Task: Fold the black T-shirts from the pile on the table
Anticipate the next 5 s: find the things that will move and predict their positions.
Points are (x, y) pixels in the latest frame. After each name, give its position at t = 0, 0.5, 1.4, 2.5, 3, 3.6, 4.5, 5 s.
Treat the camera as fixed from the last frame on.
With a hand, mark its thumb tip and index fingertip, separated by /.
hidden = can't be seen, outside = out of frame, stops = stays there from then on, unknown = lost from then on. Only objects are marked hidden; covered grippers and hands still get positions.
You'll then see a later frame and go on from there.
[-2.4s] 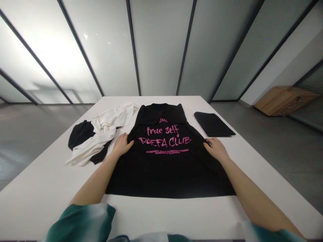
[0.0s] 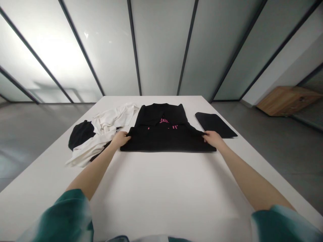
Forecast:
black T-shirt with pink lettering: (165, 130) (164, 130) (166, 147) (166, 135) (164, 132) stops
left hand: (132, 137)/(129, 138) (140, 134)/(137, 130) (130, 151)/(130, 150) unknown
right hand: (202, 136)/(201, 137) (193, 136)/(195, 131) (205, 155)/(204, 154) (212, 111)/(213, 110) (183, 117)/(185, 111) (200, 141)/(201, 145) (203, 144)/(205, 144) (209, 143)/(208, 138)

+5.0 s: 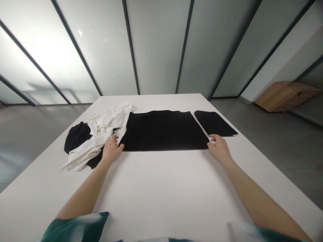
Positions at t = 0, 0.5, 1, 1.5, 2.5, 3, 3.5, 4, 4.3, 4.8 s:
left hand: (122, 143)/(119, 138) (147, 135)/(142, 127) (136, 133)/(131, 128) (134, 115)/(135, 113) (145, 121)/(139, 116) (145, 130)/(140, 123) (139, 134)/(135, 127) (142, 137)/(140, 130) (143, 136)/(140, 129) (160, 115)/(157, 109)
right hand: (209, 142)/(208, 137) (172, 137)/(174, 130) (190, 139)/(192, 132) (189, 138)/(189, 133) (189, 139)/(189, 133) (189, 138)/(189, 132) (185, 139)/(189, 131) (186, 139)/(190, 132) (190, 136)/(189, 132) (169, 151)/(168, 152)

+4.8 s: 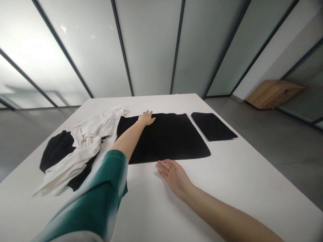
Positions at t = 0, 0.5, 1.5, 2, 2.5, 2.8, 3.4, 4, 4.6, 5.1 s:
black T-shirt with pink lettering: (158, 138) (161, 137) (159, 122) (158, 118) (157, 142) (157, 142) (157, 143) (157, 140) stops
left hand: (155, 118)/(151, 112) (157, 121)/(155, 116) (130, 92)/(129, 93) (128, 132)/(129, 127) (132, 133)/(127, 128) (134, 132)/(134, 129) (131, 137)/(135, 133) (138, 125)/(134, 116) (142, 141)/(138, 132) (129, 134)/(127, 133)
right hand: (166, 161)/(165, 162) (160, 151)/(163, 158) (199, 99)/(200, 100) (195, 123)/(201, 127) (184, 133)/(184, 129) (180, 129)/(178, 127) (180, 141)/(175, 137) (173, 124)/(175, 117) (173, 139)/(173, 132) (172, 139)/(173, 132)

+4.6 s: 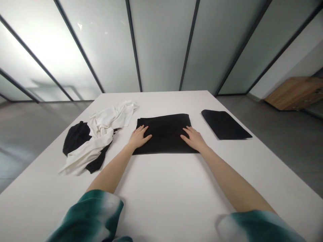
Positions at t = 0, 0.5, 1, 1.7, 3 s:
black T-shirt with pink lettering: (165, 134) (165, 134) (164, 135) (165, 133) (171, 141)
left hand: (151, 135)/(147, 126) (139, 127)/(137, 127) (140, 130)/(138, 129) (150, 134)/(147, 130) (154, 134)/(151, 131)
right hand: (181, 135)/(182, 129) (181, 135)/(182, 129) (181, 135)/(182, 129) (174, 145)/(166, 146) (189, 135)/(187, 137)

